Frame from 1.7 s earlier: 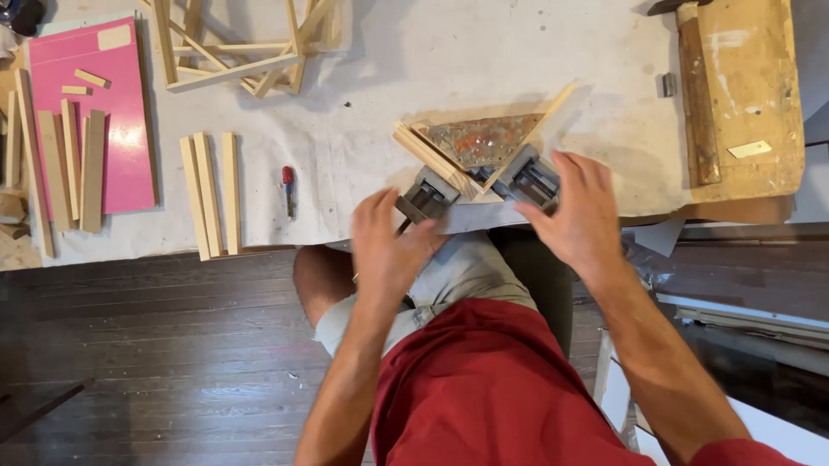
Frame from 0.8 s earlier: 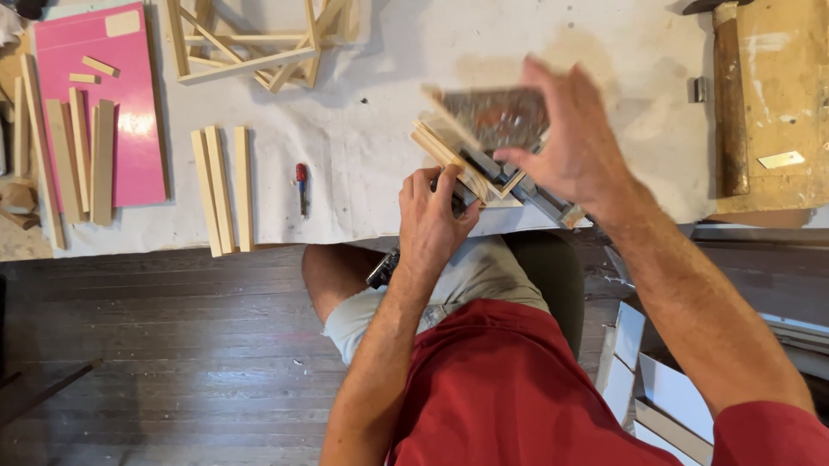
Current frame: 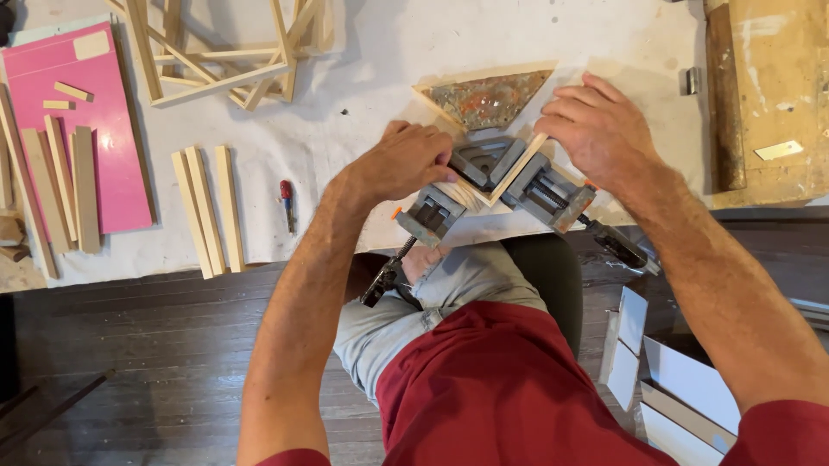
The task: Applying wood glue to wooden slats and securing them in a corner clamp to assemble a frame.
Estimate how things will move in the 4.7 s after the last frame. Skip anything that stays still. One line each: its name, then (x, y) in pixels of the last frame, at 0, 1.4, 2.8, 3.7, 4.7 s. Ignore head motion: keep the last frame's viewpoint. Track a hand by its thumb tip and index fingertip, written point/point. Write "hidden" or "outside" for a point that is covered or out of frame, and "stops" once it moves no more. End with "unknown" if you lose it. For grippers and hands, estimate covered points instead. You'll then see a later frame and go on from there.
L-shaped wooden slat piece: (521, 163) (538, 281) (526, 277) (298, 190) (246, 208)
left hand: (456, 178)/(436, 172) (470, 307)/(486, 279) (492, 320)/(497, 290) (311, 283)/(309, 268) (254, 291)/(252, 293)
right hand: (558, 136)/(536, 130) (561, 230)/(533, 217) (495, 348)/(511, 270) (618, 314)/(595, 253) (533, 174)/(526, 131)

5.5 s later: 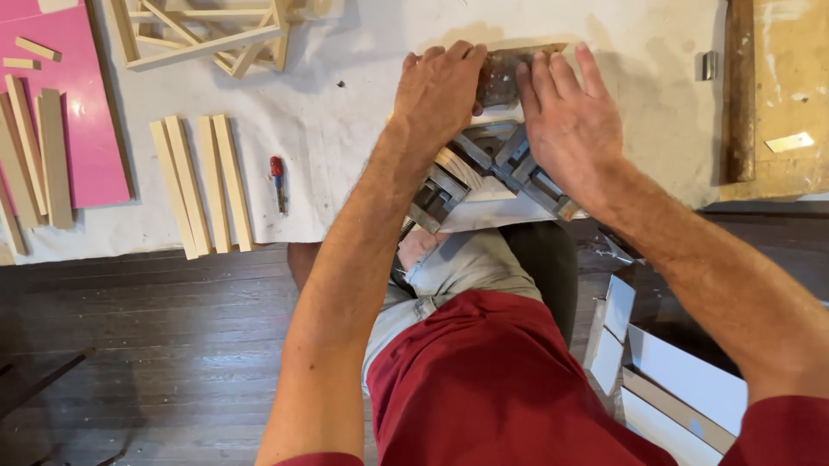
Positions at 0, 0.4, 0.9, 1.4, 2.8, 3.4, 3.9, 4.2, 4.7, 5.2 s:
grey metal corner clamp: (495, 166) (495, 166) (495, 166) (495, 166) (528, 151) (521, 149) stops
small utility blade: (789, 142) (789, 142) (789, 142) (789, 142) hidden hidden (561, 177) (556, 191) (553, 210) (557, 176)
thick wooden spacer block: (457, 166) (457, 166) (457, 166) (457, 166) (519, 188) (504, 193) (507, 193) (511, 193) (512, 193) (518, 196)
left hand: (473, 99)/(480, 46) (476, 98)/(483, 44) (476, 98)/(480, 42) (477, 111)/(461, 47) (494, 207)/(494, 174) (475, 213)/(493, 176) (494, 220)/(500, 185) (495, 215)/(501, 182) (495, 222)/(503, 182) (500, 264)/(504, 188)
right hand: (540, 116)/(522, 63) (585, 70)/(525, 31) (612, 21)/outside (667, 120)/(584, 124) (805, 139)/(779, 104) (686, 170)/(688, 156) (556, 173)/(556, 168) (546, 194)/(549, 193) (537, 207)/(543, 206) (555, 174)/(559, 177)

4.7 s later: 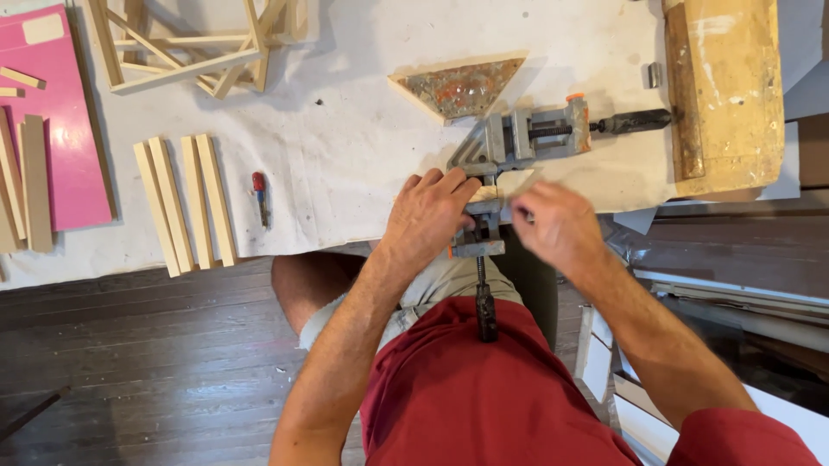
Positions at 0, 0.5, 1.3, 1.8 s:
small utility blade: (523, 212) (524, 181) (526, 202) (511, 213)
left hand: (470, 227)/(474, 188) (477, 267)/(476, 193) stops
right hand: (509, 212)/(515, 211) (524, 180)/(527, 182) (515, 208)/(518, 205) (509, 220)/(510, 219)

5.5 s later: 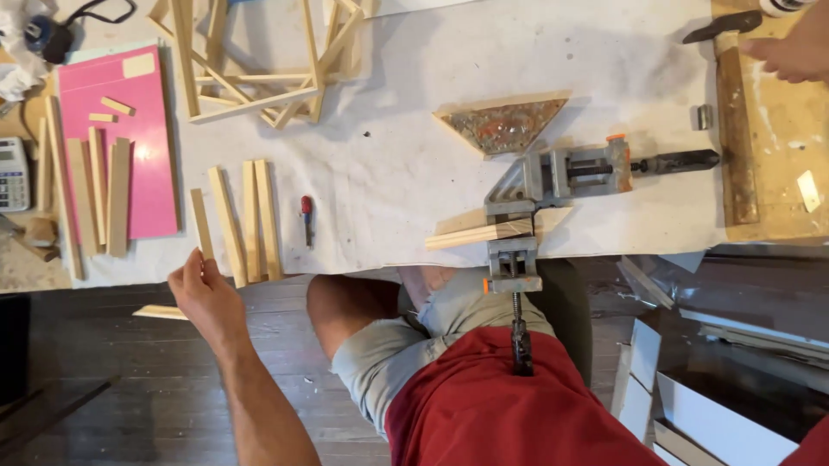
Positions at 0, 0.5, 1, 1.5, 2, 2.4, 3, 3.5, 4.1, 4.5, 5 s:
L-shaped wooden slat piece: (202, 230) (222, 225) (207, 254) (207, 254) (206, 224) stops
white glue bottle with red nozzle: hidden hidden (688, 214) (585, 339) (576, 329) (464, 350) (450, 367) (455, 368) (461, 379) (470, 383) (471, 373)
left hand: (208, 263)/(200, 252) (205, 251)/(208, 252) (298, 291)/(317, 318) (195, 344)/(236, 330) (165, 301)/(185, 295) (459, 411)/(468, 304) (473, 404)/(462, 328) (477, 402)/(461, 334) (488, 409)/(464, 336) (501, 410)/(470, 339) (496, 402)/(462, 340)

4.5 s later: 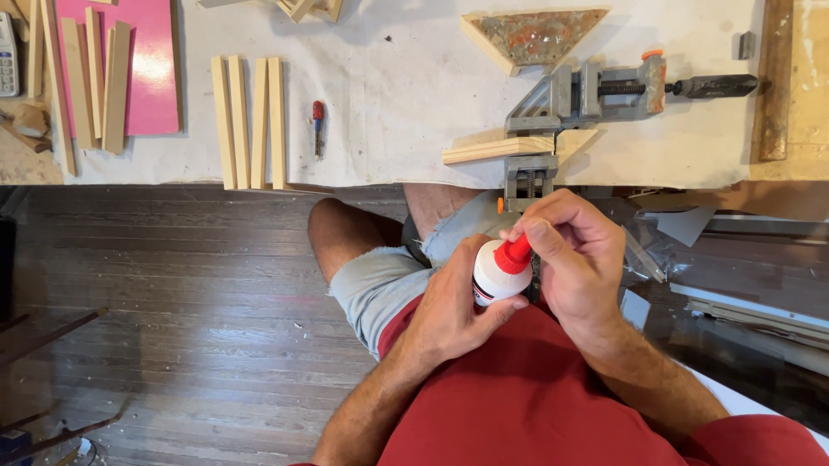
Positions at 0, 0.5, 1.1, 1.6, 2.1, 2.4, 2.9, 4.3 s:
white glue bottle with red nozzle: (500, 271) (496, 269) (489, 275) (471, 273) (470, 269) (481, 266) stops
left hand: (527, 301)/(499, 235) (521, 296)/(490, 239) (498, 304)/(499, 243) (472, 288)/(478, 234) (467, 276)/(470, 231) (477, 273)/(481, 228) (479, 282)/(481, 237) (505, 294)/(478, 232)
right hand: (527, 220)/(524, 234) (595, 175)/(567, 197) (598, 177)/(520, 182) (660, 204)/(580, 181) (816, 218)/outside (810, 223)/outside outside (622, 259)/(613, 283)

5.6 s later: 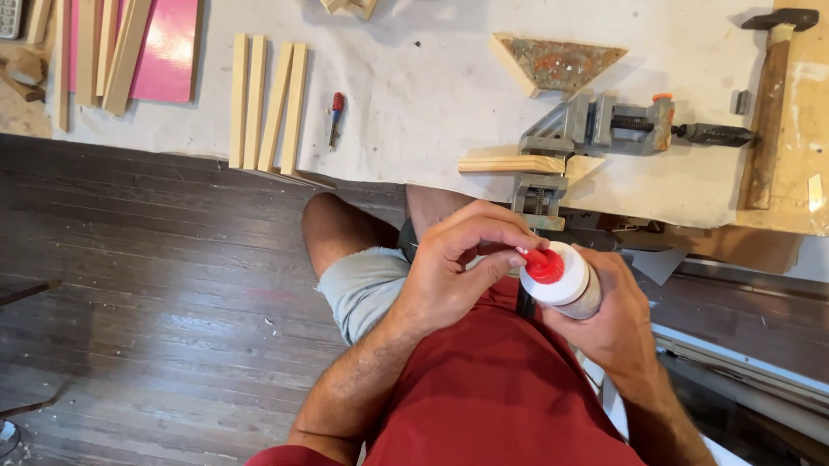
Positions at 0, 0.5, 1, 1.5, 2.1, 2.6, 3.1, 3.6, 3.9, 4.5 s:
white glue bottle with red nozzle: (561, 277) (562, 280) (563, 279) (574, 275) (565, 281) (595, 280) (601, 274) (603, 267) (606, 268) (596, 267)
left hand: (528, 257)/(532, 240) (526, 256)/(530, 250) (509, 233)/(519, 245) (548, 275)/(537, 243) (528, 263)/(506, 237) (414, 217)/(407, 209) (399, 225)/(410, 231) (356, 217)/(376, 256) (297, 230)/(299, 222) (191, 229)/(213, 231)
right hand: (543, 300)/(574, 257) (549, 294)/(581, 259) (552, 293)/(588, 258) (559, 287)/(595, 250) (550, 301)/(580, 259) (563, 311)/(597, 264) (563, 302)/(603, 256) (563, 296)/(604, 248) (567, 295)/(608, 251) (559, 296)/(602, 248)

